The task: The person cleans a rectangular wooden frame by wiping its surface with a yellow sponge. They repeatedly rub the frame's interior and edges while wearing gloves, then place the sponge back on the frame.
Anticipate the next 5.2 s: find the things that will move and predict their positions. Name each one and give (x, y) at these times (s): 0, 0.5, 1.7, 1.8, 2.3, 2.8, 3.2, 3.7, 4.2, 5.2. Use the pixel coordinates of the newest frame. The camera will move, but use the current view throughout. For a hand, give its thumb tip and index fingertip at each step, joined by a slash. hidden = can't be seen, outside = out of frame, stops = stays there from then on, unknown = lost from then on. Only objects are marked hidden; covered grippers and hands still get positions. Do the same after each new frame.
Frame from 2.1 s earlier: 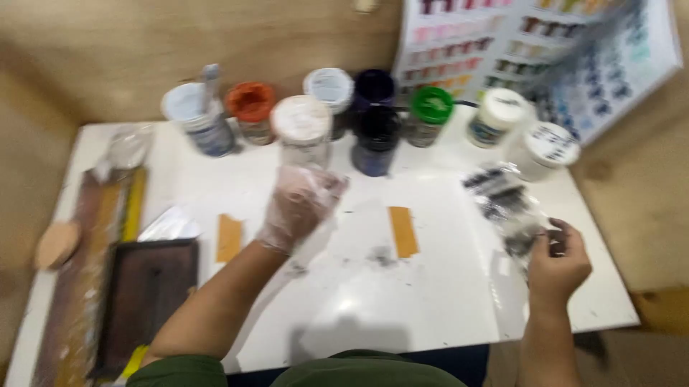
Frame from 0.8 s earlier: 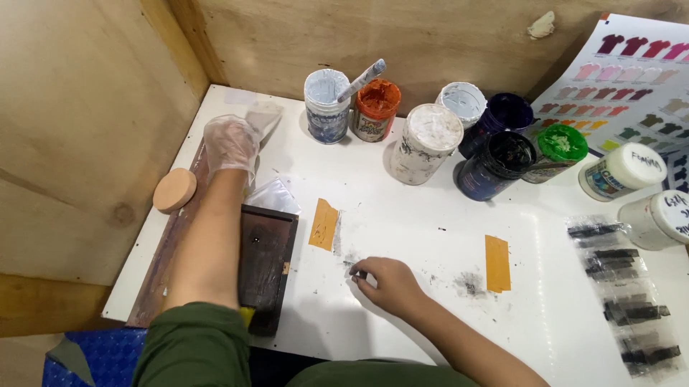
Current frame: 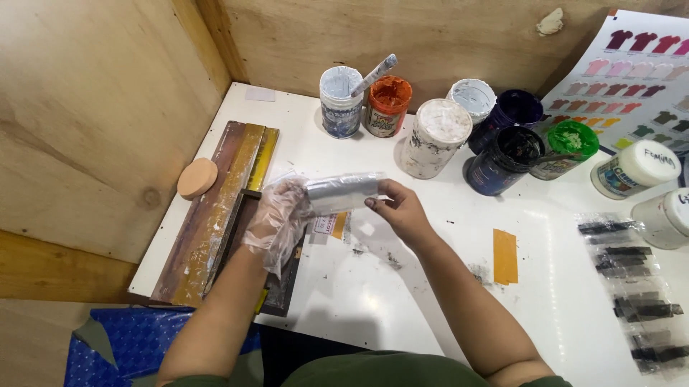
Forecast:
folded pack of clear plastic bags: (342, 192) (362, 220) (322, 174) (306, 153) (284, 127) (294, 146) (299, 149) stops
clear plastic strip: hidden hidden (493, 270) (461, 276) (416, 269) (387, 239) (362, 212) (419, 226) (431, 241) (440, 261)
small white paper label: (325, 224) (325, 224) (325, 224) (325, 224) (343, 256) (327, 171) (328, 156) stops
left hand: (291, 182)/(304, 186) (345, 236)/(347, 194) (301, 173)/(289, 165) (285, 157)/(275, 153) (277, 136)/(268, 136) (278, 149)/(278, 159) (333, 177)/(311, 144) (401, 239)/(399, 234) (369, 216)/(371, 223) (387, 245)/(386, 230)
right hand: (362, 202)/(364, 189) (377, 225)/(381, 215) (506, 204)/(513, 201) (437, 243)/(433, 230) (356, 268)/(353, 259) (334, 176)/(333, 161) (378, 184)/(367, 147) (469, 218)/(477, 176) (505, 240)/(508, 194) (511, 253)/(512, 209)

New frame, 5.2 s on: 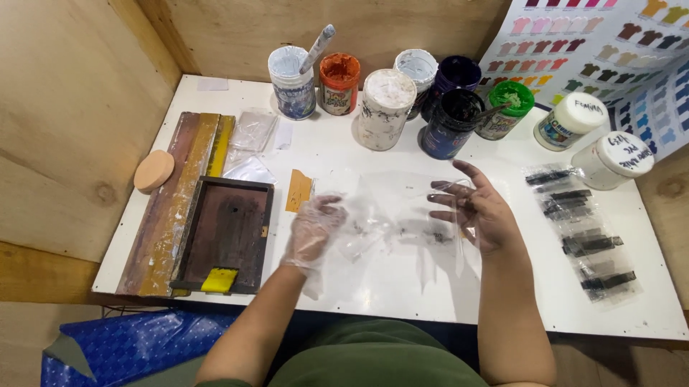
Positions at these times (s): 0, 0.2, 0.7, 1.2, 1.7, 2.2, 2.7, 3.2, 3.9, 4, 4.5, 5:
clear plastic strip: (398, 220) (404, 219) (390, 230) (396, 227) (402, 229) (393, 246) (396, 227) (388, 223) (421, 250) (423, 255) (405, 220) (387, 220)
clear plastic strip: hidden (329, 214) (238, 114) (214, 141) stops
left hand: (347, 212)/(346, 198) (301, 200)/(301, 180) (228, 89)/(222, 80) (187, 110)/(183, 104) (380, 219)/(357, 161) (367, 235)/(364, 230) (341, 221)/(333, 223) (322, 208)/(321, 208) (355, 259)/(349, 182) (381, 286)/(389, 215) (349, 213)/(346, 212) (333, 197)/(324, 202)
right hand: (460, 203)/(457, 163) (452, 211)/(448, 175) (435, 226)/(423, 192) (442, 227)/(429, 194) (436, 228)/(415, 183) (446, 249)/(436, 212) (463, 230)/(472, 209) (453, 222)/(456, 215) (485, 224)/(484, 216) (477, 225)/(477, 216) (505, 203)/(506, 197) (461, 217)/(467, 214)

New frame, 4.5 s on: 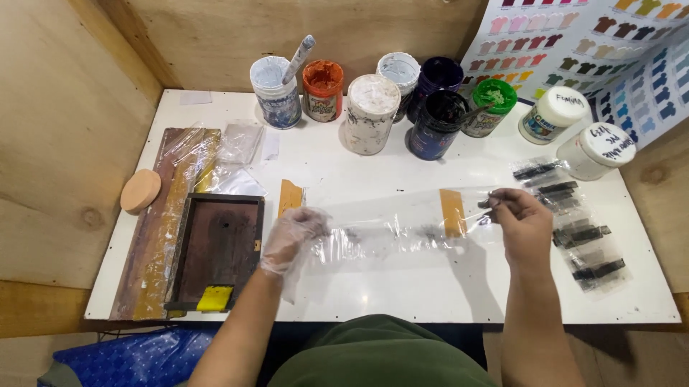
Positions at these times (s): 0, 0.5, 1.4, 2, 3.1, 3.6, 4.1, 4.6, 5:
clear plastic strip: (396, 224) (380, 221) (380, 215) (374, 214) (375, 213) (363, 209) (366, 211) (372, 213) (372, 213)
left hand: (340, 220)/(337, 218) (323, 203)/(314, 209) (314, 203)/(309, 207) (308, 202)/(303, 201) (318, 270)/(320, 258) (317, 271)/(320, 255) (318, 271)/(321, 257) (329, 255)/(324, 234) (328, 255)/(317, 233)
right hand: (494, 200)/(494, 194) (451, 215)/(458, 212) (447, 217)/(452, 210) (423, 231)/(428, 210) (328, 219)/(320, 200) (320, 198)/(319, 200) (318, 196)/(317, 192) (441, 225)/(443, 209) (443, 225)/(442, 205)

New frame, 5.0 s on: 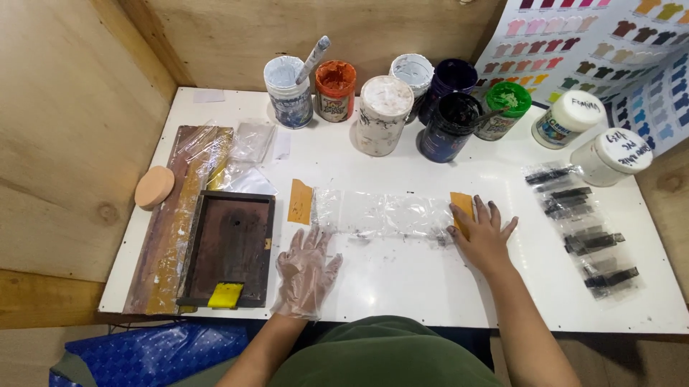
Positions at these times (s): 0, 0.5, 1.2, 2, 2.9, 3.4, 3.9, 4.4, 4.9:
dark wooden screen frame: (228, 248) (228, 248) (228, 248) (228, 248) (230, 247) (308, 224) (324, 219) (325, 223) (307, 216)
left hand: (337, 253)/(326, 231) (341, 209)/(331, 195) (331, 183)/(324, 175) (267, 192)/(262, 192) (189, 269)/(186, 264) (280, 243)/(278, 242) (296, 239)/(292, 237) (296, 247)/(293, 243) (278, 237)/(275, 237)
right hand: (453, 227)/(452, 207) (458, 204)/(456, 198) (458, 204)/(455, 200) (438, 228)/(448, 200) (265, 265)/(281, 266) (339, 241)/(350, 249) (354, 235)/(363, 247) (357, 237)/(365, 248) (350, 235)/(351, 234)

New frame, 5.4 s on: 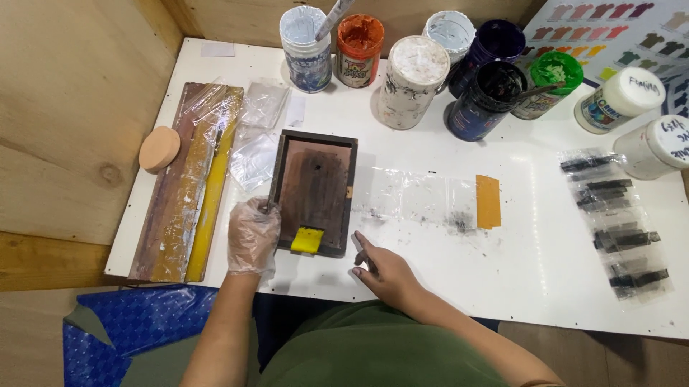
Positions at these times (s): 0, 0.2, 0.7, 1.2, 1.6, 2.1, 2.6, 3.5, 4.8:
dark wooden screen frame: (312, 193) (324, 191) (333, 186) (341, 181) stops
left hand: (279, 210)/(275, 208) (289, 209)/(285, 207) (300, 204)/(296, 202) (309, 200)/(305, 197) (309, 198)/(304, 196) (308, 199)/(305, 196) (308, 198)/(306, 197) (310, 197)/(308, 197) (313, 194)/(306, 194)
right hand: (357, 270)/(357, 235) (356, 267)/(360, 233) (360, 258)/(369, 230) (366, 250)/(377, 225) stops

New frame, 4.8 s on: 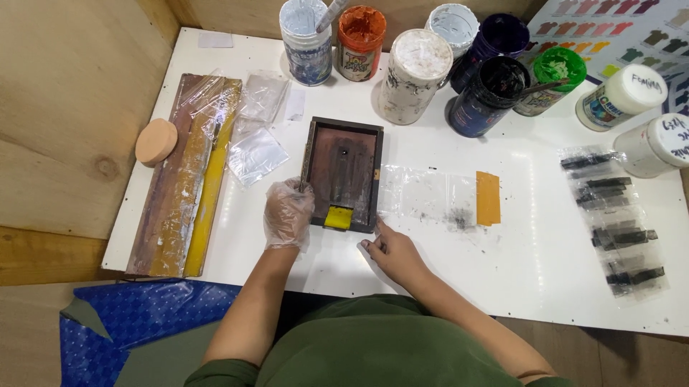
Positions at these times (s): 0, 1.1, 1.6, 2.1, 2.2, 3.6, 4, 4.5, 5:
small yellow sponge squeegee: (338, 217) (330, 219) (331, 219) (333, 206) (336, 200) (340, 184) (336, 212) (341, 183) (341, 183)
right hand: (365, 242)/(377, 219) (329, 242)/(325, 214) (332, 236)/(328, 217) (343, 213)/(336, 204) (346, 204)/(340, 194) (351, 188)/(343, 186) (347, 215)/(341, 214) (351, 188)/(344, 182) (350, 194)/(343, 185)

